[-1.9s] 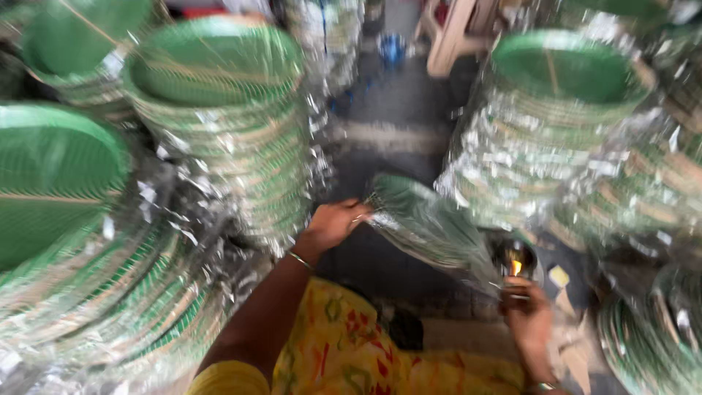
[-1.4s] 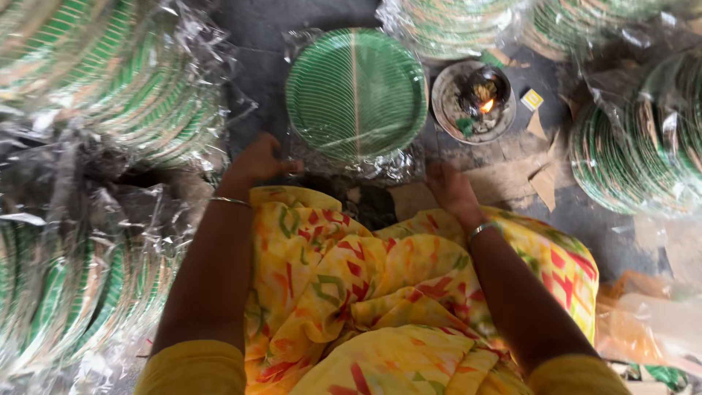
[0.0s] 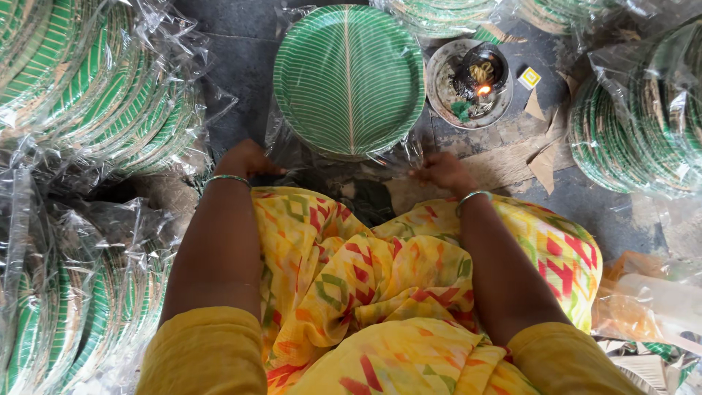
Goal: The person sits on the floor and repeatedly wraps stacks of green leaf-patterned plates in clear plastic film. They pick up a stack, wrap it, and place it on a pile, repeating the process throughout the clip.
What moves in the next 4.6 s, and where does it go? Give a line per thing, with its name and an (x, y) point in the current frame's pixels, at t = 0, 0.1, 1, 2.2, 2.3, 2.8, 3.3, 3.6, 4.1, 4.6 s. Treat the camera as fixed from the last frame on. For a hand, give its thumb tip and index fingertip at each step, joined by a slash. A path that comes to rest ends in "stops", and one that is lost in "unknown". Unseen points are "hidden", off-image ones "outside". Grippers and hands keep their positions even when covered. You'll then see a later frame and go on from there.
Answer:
plastic-wrapped stack of green plates: (349, 82) (350, 81) (373, 108) (373, 115) (374, 112) (449, 166) (375, 109) (378, 140) (381, 169) (370, 176)
left hand: (284, 177)/(262, 169) (277, 177)/(252, 163) (331, 136)/(324, 147) (328, 141)/(329, 151) (324, 138)/(330, 146) (290, 154)/(288, 137) (292, 64)/(294, 46) (329, 79)/(320, 66) (343, 80)/(344, 73) (335, 67)/(342, 60)
right hand: (412, 177)/(422, 180) (422, 174)/(431, 174) (418, 146)/(412, 165) (419, 153)/(412, 160) (420, 152)/(413, 158) (452, 124)/(441, 133) (462, 101)/(449, 106) (454, 101)/(458, 96) (461, 115)/(463, 110) (458, 155)/(469, 130)

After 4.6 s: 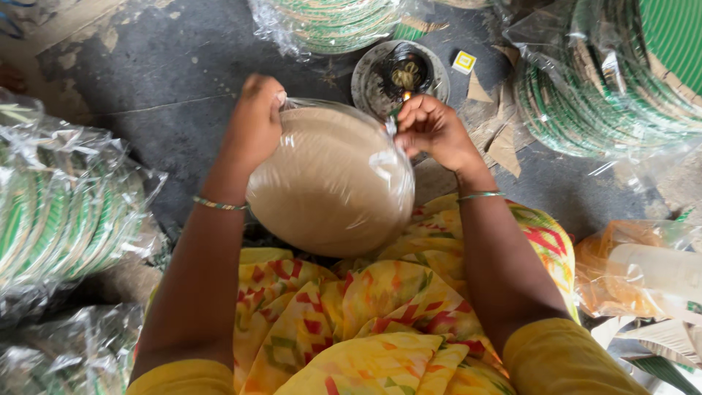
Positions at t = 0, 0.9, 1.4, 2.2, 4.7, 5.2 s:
plastic-wrapped stack of green plates: (331, 178) (336, 194) (363, 163) (348, 161) (161, 107) (161, 107)
plastic-wrapped stack of green plates: hidden hidden hidden hidden outside (322, 124)
left hand: (276, 98)/(280, 91) (304, 130)/(304, 131) (261, 146)/(301, 167) (302, 161)/(281, 168) outside (213, 83)/(227, 64)
right hand: (400, 140)/(403, 118) (329, 143)/(323, 136) (422, 91)/(420, 89) (405, 98)/(406, 101) (414, 78)/(427, 42) (421, 103)/(415, 104)

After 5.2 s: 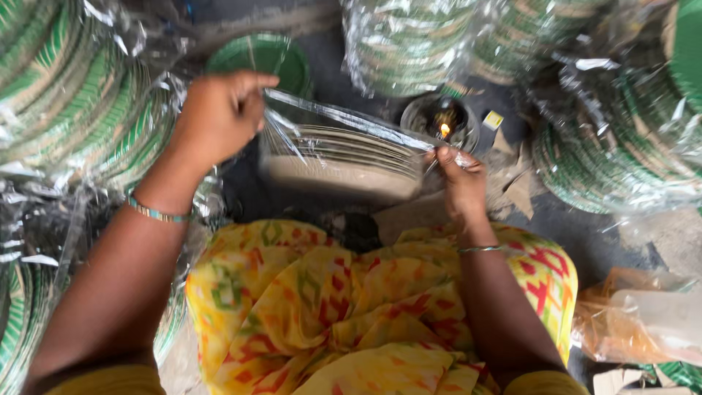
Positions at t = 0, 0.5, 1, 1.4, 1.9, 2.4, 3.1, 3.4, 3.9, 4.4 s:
plastic-wrapped stack of green plates: (342, 157) (336, 173) (331, 175) (333, 176) (386, 253) (324, 199) (369, 184) (356, 184) (343, 222) (350, 217)
left hand: (251, 102)/(269, 88) (270, 223)/(254, 222) (291, 206)/(278, 217) (294, 208)/(298, 218) (233, 144)/(234, 144) (269, 132)/(269, 133) (332, 116)/(327, 114) (311, 120)/(311, 109) (298, 162)/(298, 156) (274, 136)/(278, 139)
right hand: (441, 155)/(434, 154) (392, 243)/(401, 236) (371, 226)/(369, 232) (398, 204)/(392, 212) (423, 150)/(413, 160) (389, 157)/(396, 153) (434, 141)/(448, 139) (423, 142)/(431, 133) (363, 193)/(358, 185) (371, 166)/(372, 165)

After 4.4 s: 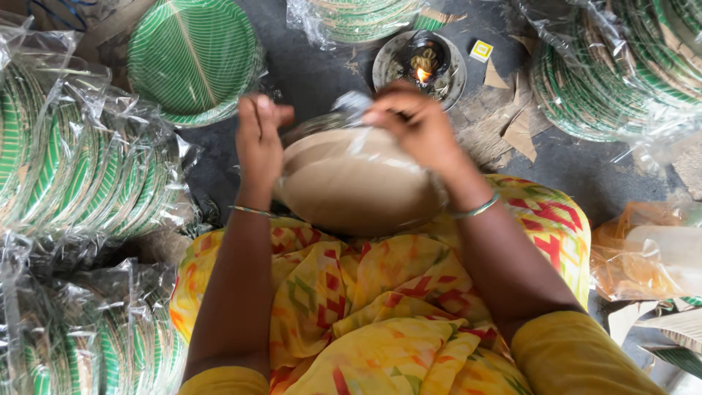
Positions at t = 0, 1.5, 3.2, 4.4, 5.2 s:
plastic-wrapped stack of green plates: (356, 176) (325, 133) (169, 73) stops
plastic-wrapped stack of green plates: hidden hidden outside (321, 155) (360, 208)
left hand: (264, 103)/(270, 107) (298, 183)/(239, 123) outside (287, 187)/(273, 200) (221, 233)/(219, 228)
right hand: (371, 119)/(372, 118) (411, 130)/(407, 108) (433, 97)/(431, 55) (368, 197)/(378, 202) (482, 161)/(473, 145)

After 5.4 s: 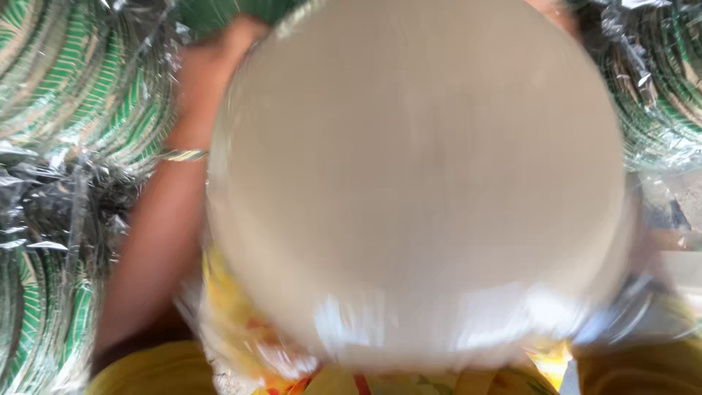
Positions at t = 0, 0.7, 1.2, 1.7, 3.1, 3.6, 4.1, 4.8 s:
plastic-wrapped stack of green plates: (417, 181) (382, 128) (389, 129) (367, 134) (390, 139) (377, 138) (345, 105) outside
left hand: (259, 70)/(252, 65) (326, 54)/(323, 53) (341, 49)/(339, 48) (312, 51)/(319, 38) (339, 132)/(315, 122) (318, 120)/(295, 112) (313, 148)/(257, 80) (254, 40)/outside
right hand: (477, 99)/(468, 89) (453, 79)/(451, 78) (464, 80)/(476, 72) (422, 108)/(416, 97) (457, 80)/(456, 85) (449, 81)/(450, 84) (441, 106)/(441, 81) (440, 108)/(438, 99)

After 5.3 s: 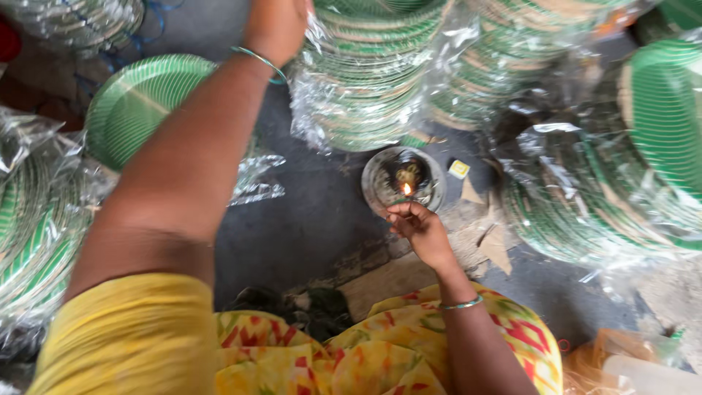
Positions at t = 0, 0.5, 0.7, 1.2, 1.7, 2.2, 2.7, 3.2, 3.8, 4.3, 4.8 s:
plastic-wrapped stack of green plates: (373, 13) (375, 135) (286, 245) (322, 215) (324, 218) (326, 213) (355, 341) (315, 237) (360, 249) (353, 248) (334, 288)
left hand: (317, 19)/(321, 13) outside (227, 96)/(246, 79) (242, 291)/(238, 288) (290, 237)/(247, 236) (280, 254)/(278, 267) (189, 307)/(191, 298) (243, 202)/(245, 192) (324, 170)/(321, 173) (313, 172)/(312, 170) (294, 226)/(293, 220)
right hand: (395, 219)/(391, 212) (416, 223)/(411, 193) (418, 214)/(401, 199) (390, 289)/(395, 283) (355, 257)/(395, 251) (381, 250)/(380, 265) (479, 284)/(465, 261) (407, 220)/(402, 220) (423, 202)/(424, 196) (418, 201)/(427, 190) (353, 246)/(350, 233)

